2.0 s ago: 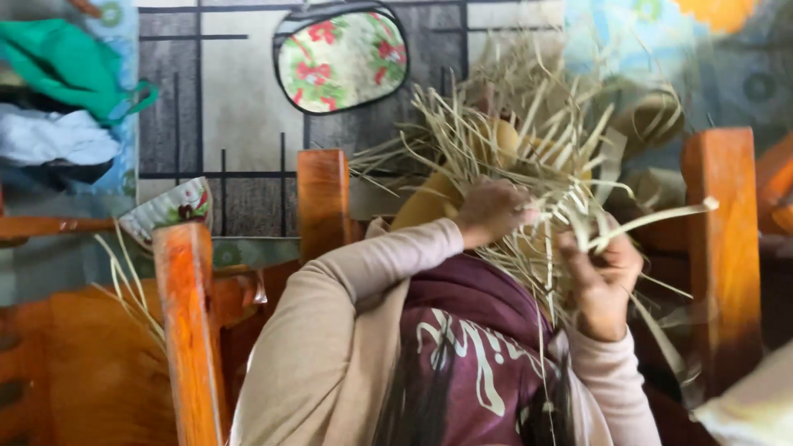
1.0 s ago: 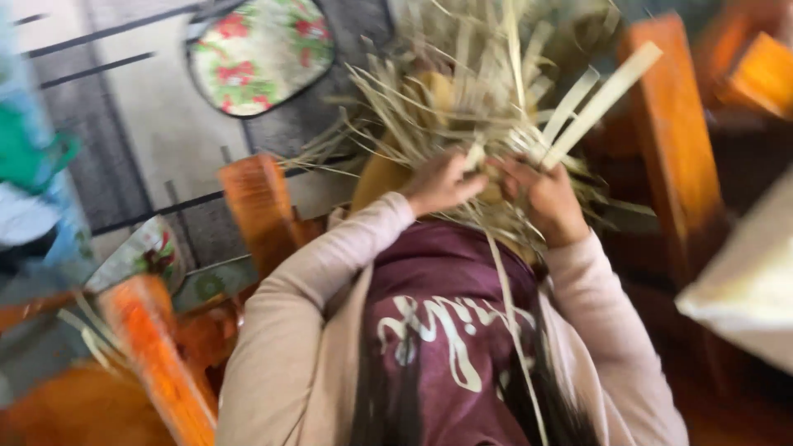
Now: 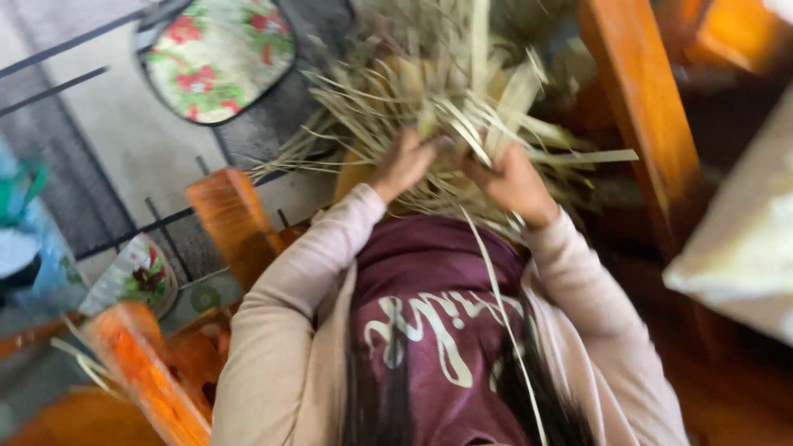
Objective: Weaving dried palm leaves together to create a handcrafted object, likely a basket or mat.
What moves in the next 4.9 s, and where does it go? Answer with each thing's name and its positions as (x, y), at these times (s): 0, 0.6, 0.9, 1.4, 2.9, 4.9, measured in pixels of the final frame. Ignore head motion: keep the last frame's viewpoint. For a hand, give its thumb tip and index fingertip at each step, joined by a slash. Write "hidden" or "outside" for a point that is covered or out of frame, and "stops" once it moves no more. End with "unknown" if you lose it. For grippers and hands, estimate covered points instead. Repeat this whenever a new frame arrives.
partly woven palm leaf basket: (452, 121) (463, 119) (465, 127) (468, 126) (479, 131) (474, 128)
left hand: (467, 132)/(461, 130) (467, 151)/(446, 161) (460, 144)/(454, 154) (467, 146)/(454, 155) (469, 135)/(454, 158) unknown
right hand: (455, 157)/(455, 150) (467, 165)/(474, 160) (455, 161)/(455, 167) (474, 145)/(469, 152) (596, 121)/(579, 147) (477, 164)/(474, 140)

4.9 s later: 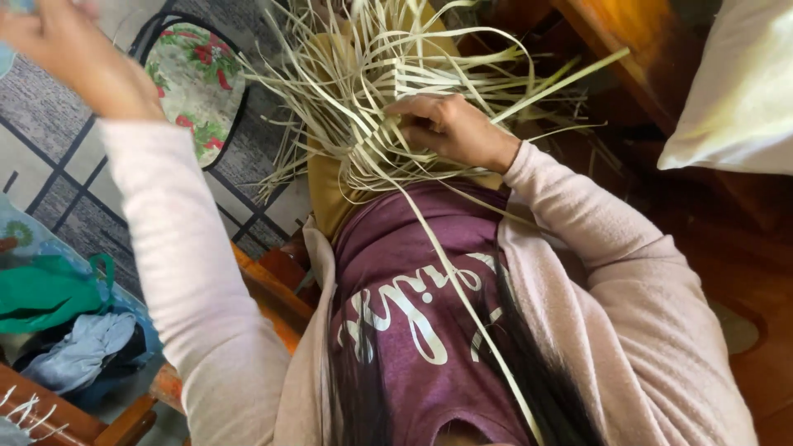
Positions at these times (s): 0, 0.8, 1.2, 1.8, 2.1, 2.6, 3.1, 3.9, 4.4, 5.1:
partly woven palm leaf basket: (382, 99) (377, 107) (375, 109) (371, 113) (378, 115) (377, 116) (374, 112) (366, 113) (370, 118) (374, 113)
right hand: (404, 133)/(386, 111) (386, 142)/(383, 117) (384, 146)/(379, 126) (436, 167)/(416, 153) (412, 159)/(384, 150) (363, 130)/(379, 135) (371, 161)/(368, 166) (372, 154)/(365, 141) (343, 87)/(343, 101) (366, 118)/(386, 107)

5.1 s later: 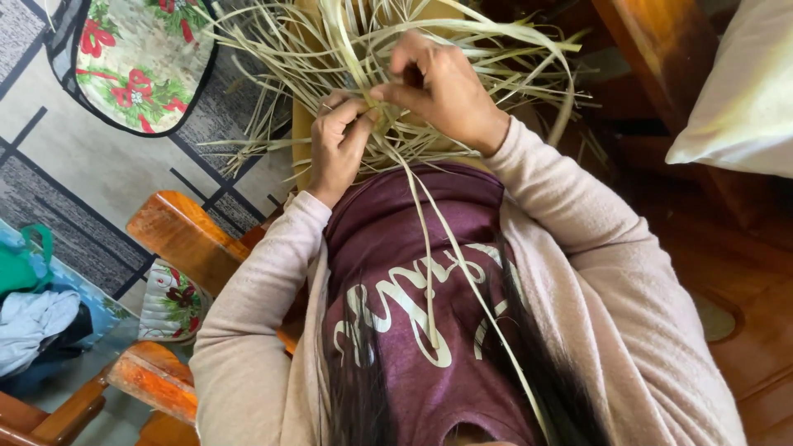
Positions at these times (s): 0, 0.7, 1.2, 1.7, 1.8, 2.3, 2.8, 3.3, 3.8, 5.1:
left hand: (379, 111)/(382, 106) (375, 111)/(382, 113) (372, 107)/(370, 122) (375, 110)/(375, 122) (369, 104)/(367, 123) (378, 114)/(375, 124) (373, 105)/(383, 108) (380, 114)/(382, 113) (380, 110)/(385, 109) (394, 125)/(395, 124)
right hand: (374, 92)/(397, 82) (377, 104)/(376, 98) (413, 100)/(396, 78) (432, 65)/(420, 35) (415, 116)/(384, 65) (360, 88)/(368, 91) (374, 106)/(368, 97) (380, 93)/(391, 93) (383, 98)/(393, 97) (394, 83)/(402, 96)

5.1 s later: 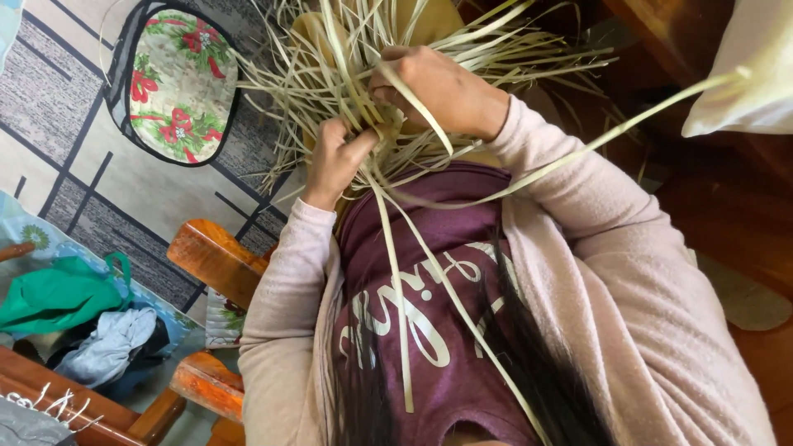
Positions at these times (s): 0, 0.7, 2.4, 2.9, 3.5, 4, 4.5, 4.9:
partly woven palm leaf basket: (374, 94) (378, 95) (368, 85) (364, 99) (363, 108) (350, 98) (351, 104) (359, 96)
left hand: (384, 131)/(386, 130) (389, 126)/(391, 113) (382, 117)/(372, 95) (384, 106)/(345, 79) (382, 101)/(358, 55) (224, 106)/(224, 115) (341, 117)/(334, 131) (334, 124)/(335, 132)
right hand: (375, 92)/(385, 104) (380, 94)/(374, 88) unknown

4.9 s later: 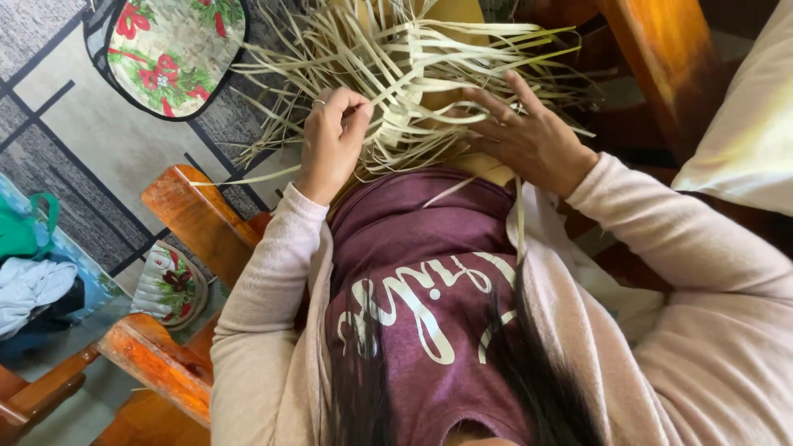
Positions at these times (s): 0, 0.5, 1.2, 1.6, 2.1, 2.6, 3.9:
partly woven palm leaf basket: (396, 87) (388, 86) (396, 79) (405, 62) (387, 54) (393, 41) (390, 43)
left hand: (368, 107)/(366, 114) (368, 126)/(361, 126) (376, 88)/(377, 93) (378, 96)/(380, 100) (383, 98)/(386, 102) (385, 88)/(387, 91) (389, 84)/(394, 81)
right hand: (511, 149)/(453, 141) (563, 54)/(566, 50) (414, 131)/(403, 118) (432, 127)/(444, 87) (380, 70)/(386, 77) (386, 113)/(387, 112) (380, 54)/(394, 65)

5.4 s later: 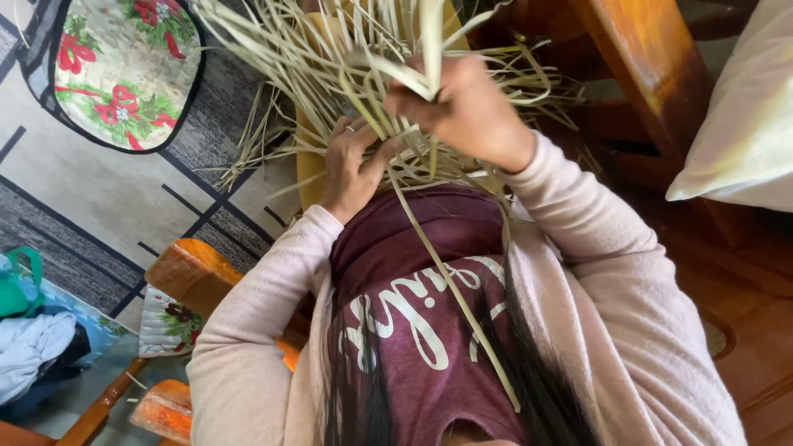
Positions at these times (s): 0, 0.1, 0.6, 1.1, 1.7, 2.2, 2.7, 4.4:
partly woven palm leaf basket: (387, 105) (386, 95) (384, 101) (392, 97) (382, 98) (390, 98) (391, 98) (389, 89)
left hand: (404, 138)/(401, 132) (397, 135)/(399, 129) (391, 127)/(382, 141) (413, 140)/(398, 146) (402, 140)/(394, 149) (383, 120)/(388, 132) (405, 132)/(391, 139) (381, 84)/(360, 75)
right hand: (386, 99)/(394, 101) (385, 116)/(388, 112) (406, 146)/(418, 148) (406, 124)/(418, 147) (393, 129)/(393, 127) (390, 158)/(398, 153) (405, 144)/(412, 147) (411, 140)/(381, 118)

